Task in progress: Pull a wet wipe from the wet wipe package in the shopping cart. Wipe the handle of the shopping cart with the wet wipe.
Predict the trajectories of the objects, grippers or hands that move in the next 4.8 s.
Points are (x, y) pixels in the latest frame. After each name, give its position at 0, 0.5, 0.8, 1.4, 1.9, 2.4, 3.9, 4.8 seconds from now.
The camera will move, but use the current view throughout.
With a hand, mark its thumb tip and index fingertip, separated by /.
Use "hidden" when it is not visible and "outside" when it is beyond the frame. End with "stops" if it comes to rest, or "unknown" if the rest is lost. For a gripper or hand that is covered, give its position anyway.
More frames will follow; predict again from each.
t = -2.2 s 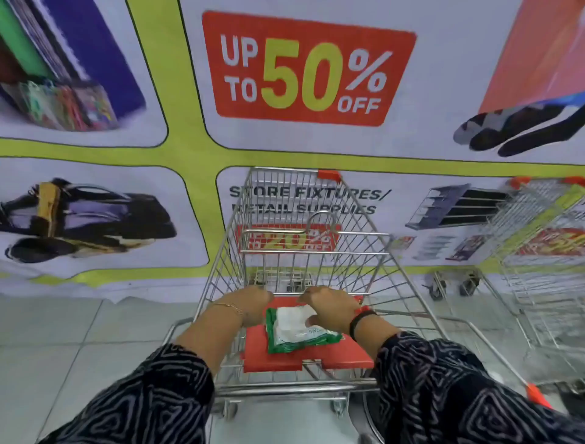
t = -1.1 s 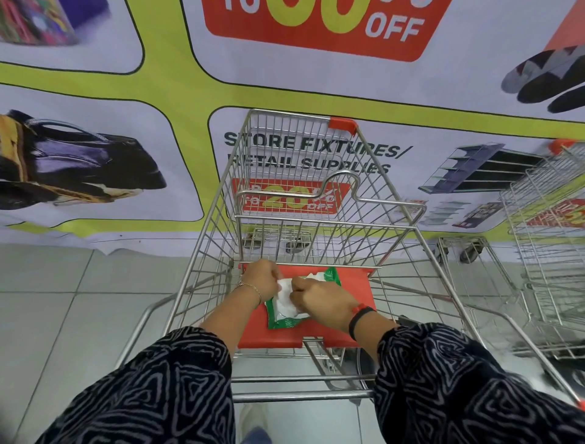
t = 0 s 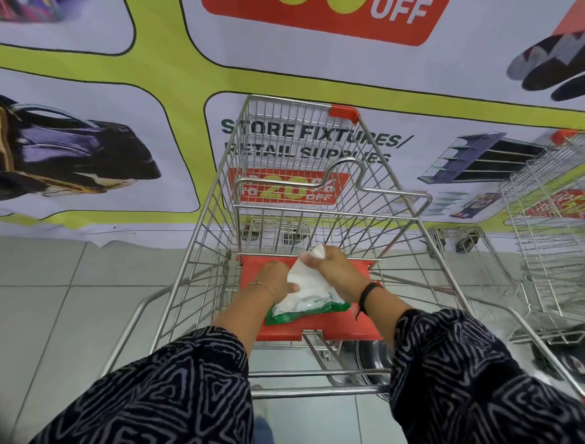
white wet wipe: (308, 263) (315, 270) (323, 249) outside outside outside outside outside
left hand: (298, 286)/(284, 281) (283, 283)/(280, 277) (276, 281)/(277, 273) (321, 294)/(304, 272) outside outside/(166, 414) (117, 442)/(183, 425) outside/(170, 430)
right hand: (300, 255)/(309, 263) (312, 266)/(320, 273) (337, 219)/(329, 237) outside/(418, 423) outside outside outside outside

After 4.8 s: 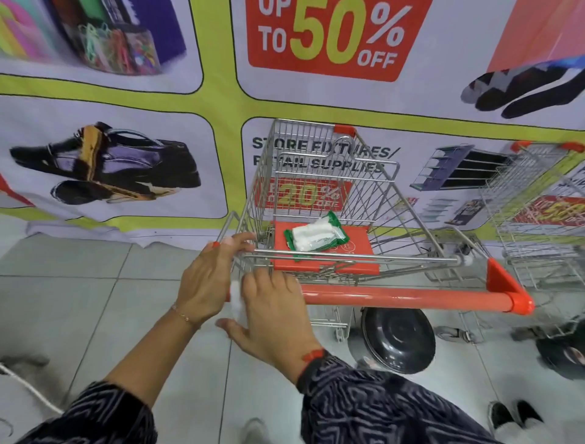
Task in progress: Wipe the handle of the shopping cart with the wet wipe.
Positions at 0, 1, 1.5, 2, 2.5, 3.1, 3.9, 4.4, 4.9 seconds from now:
white wet wipe: (238, 298) (246, 295) (234, 310) (254, 297) (243, 295) (368, 292) (342, 297) (421, 305) (503, 296)
left hand: (225, 236)/(258, 231) (226, 234)/(254, 228) (227, 234)/(254, 228) (223, 234)/(256, 227) (227, 236)/(255, 225) (227, 236)/(253, 226) (225, 236)/(255, 226) (255, 245)/(258, 238) (427, 274)/(383, 241)
right hand: (223, 323)/(258, 299) (248, 345)/(264, 301) (233, 335)/(243, 290) (259, 330)/(267, 299) (254, 326)/(255, 299) (348, 339)/(374, 288) (324, 333)/(344, 288) (413, 320)/(431, 290) (521, 320)/(516, 285)

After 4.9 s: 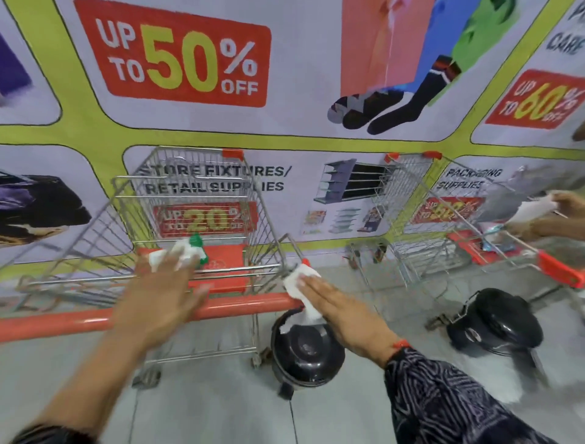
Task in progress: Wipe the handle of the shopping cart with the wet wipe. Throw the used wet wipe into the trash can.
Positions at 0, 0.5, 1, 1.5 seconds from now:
white wet wipe: (303, 291) (346, 329) (343, 343) (330, 334)
left hand: (216, 281)/(198, 254) (344, 282)/(341, 245) (349, 278)/(340, 246) (352, 255)/(334, 227)
right hand: (329, 311)/(301, 278) (357, 334)/(351, 326) (359, 345)/(351, 337) (350, 337)/(344, 335)

